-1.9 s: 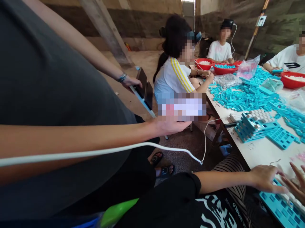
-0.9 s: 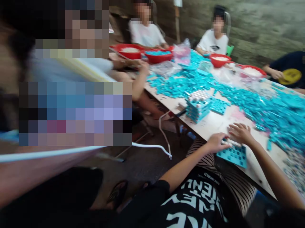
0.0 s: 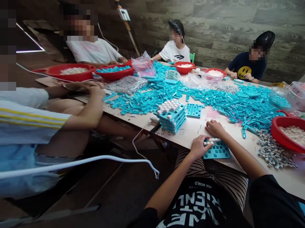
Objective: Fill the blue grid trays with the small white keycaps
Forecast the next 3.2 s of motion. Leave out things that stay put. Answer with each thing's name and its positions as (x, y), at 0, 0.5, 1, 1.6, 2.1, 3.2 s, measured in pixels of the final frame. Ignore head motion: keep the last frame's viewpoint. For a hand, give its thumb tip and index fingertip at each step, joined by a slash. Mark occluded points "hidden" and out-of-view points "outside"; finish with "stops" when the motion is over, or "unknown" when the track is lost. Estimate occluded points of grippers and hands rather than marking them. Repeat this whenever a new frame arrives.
left hand: (212, 143)/(210, 139) (202, 125)/(204, 124) (209, 125)/(213, 124) (207, 124)/(212, 131) (212, 139)/(211, 140) (214, 146)/(215, 143)
right hand: (206, 127)/(207, 125) (210, 119)/(210, 121) (209, 125)/(207, 126) (211, 138)/(210, 135) (219, 143)/(217, 140) unknown

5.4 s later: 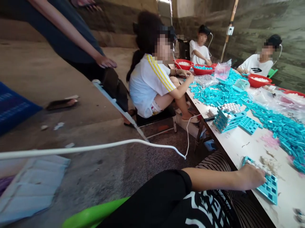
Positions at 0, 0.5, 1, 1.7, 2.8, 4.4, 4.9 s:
blue grid tray with a row of white keycaps: (260, 180) (260, 180) (260, 180) (254, 180) (244, 196) (233, 205) (235, 207)
left hand: (259, 176)/(259, 178) (259, 175)/(260, 176) (262, 174)/(264, 169) (240, 172)/(230, 178) (242, 174)/(236, 188) (229, 217)/(214, 204) (231, 207)/(217, 196)

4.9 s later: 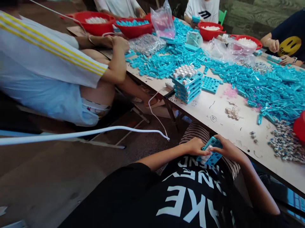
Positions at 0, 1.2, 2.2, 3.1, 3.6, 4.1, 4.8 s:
blue grid tray with a row of white keycaps: (211, 152) (219, 138) (223, 128) stops
handful of small white keycaps: hidden hidden (204, 126) hidden hidden hidden (212, 148)
left hand: (210, 153)/(198, 152) (201, 119)/(195, 131) (210, 118)/(212, 118) (222, 134)/(231, 137) (210, 122)/(230, 134) (223, 137)/(232, 140) (220, 135)/(212, 144)
right hand: (211, 148)/(211, 139) (226, 133)/(232, 129) (238, 132)/(239, 129) (212, 140)/(212, 128) (208, 143)/(204, 132) (216, 136)/(212, 127) (258, 138)/(266, 136)

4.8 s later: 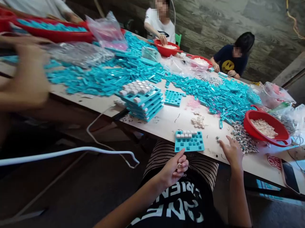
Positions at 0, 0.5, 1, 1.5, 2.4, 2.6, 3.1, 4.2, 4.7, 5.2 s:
handful of small white keycaps: (180, 166) (177, 164) (184, 167) (172, 150) (178, 144) (169, 144) (167, 140) (171, 143) hidden hidden
small grey key switch: (218, 139) (218, 137) (223, 132) hidden hidden hidden hidden hidden hidden hidden
left hand: (187, 149)/(180, 161) (185, 150)/(176, 160) (191, 155)/(192, 162) (180, 137)/(185, 140) (183, 130)/(185, 137) (173, 127)/(171, 136) (167, 133)/(168, 134) (175, 134)/(175, 137) (196, 165)/(197, 167) (188, 139)/(187, 139)
right hand: (222, 140)/(228, 136) (215, 135)/(216, 135) (221, 127)/(223, 131) (197, 131)/(198, 131) (189, 140)/(189, 137) (192, 136)/(193, 134) (191, 138)/(192, 135) (191, 139)/(192, 140) (193, 139)/(192, 140) (196, 133)/(195, 134)

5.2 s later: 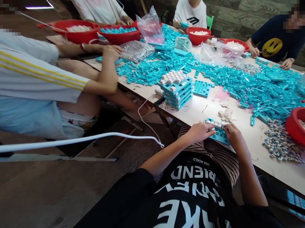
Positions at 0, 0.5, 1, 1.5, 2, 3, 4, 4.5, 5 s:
left hand: (216, 132)/(214, 133) (213, 138)/(210, 139) (219, 129)/(219, 134) (218, 132)/(217, 129) (221, 140)/(220, 129) (218, 137)/(221, 137) (223, 136)/(219, 140) (219, 131)/(220, 134) (213, 129)/(216, 125)
right hand: (224, 128)/(222, 129) (221, 130)/(219, 130) (223, 130)/(220, 127) (223, 132)/(222, 128) (223, 136)/(219, 136) (224, 135)/(216, 132) (220, 138)/(223, 127) (225, 134)/(225, 131) (223, 131)/(222, 130)

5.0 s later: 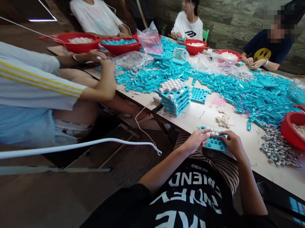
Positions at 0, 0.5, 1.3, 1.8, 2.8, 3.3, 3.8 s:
left hand: (211, 135)/(213, 130) (214, 135)/(216, 132) (220, 135)/(219, 137) (220, 140)/(221, 134) (217, 137)/(219, 135) stops

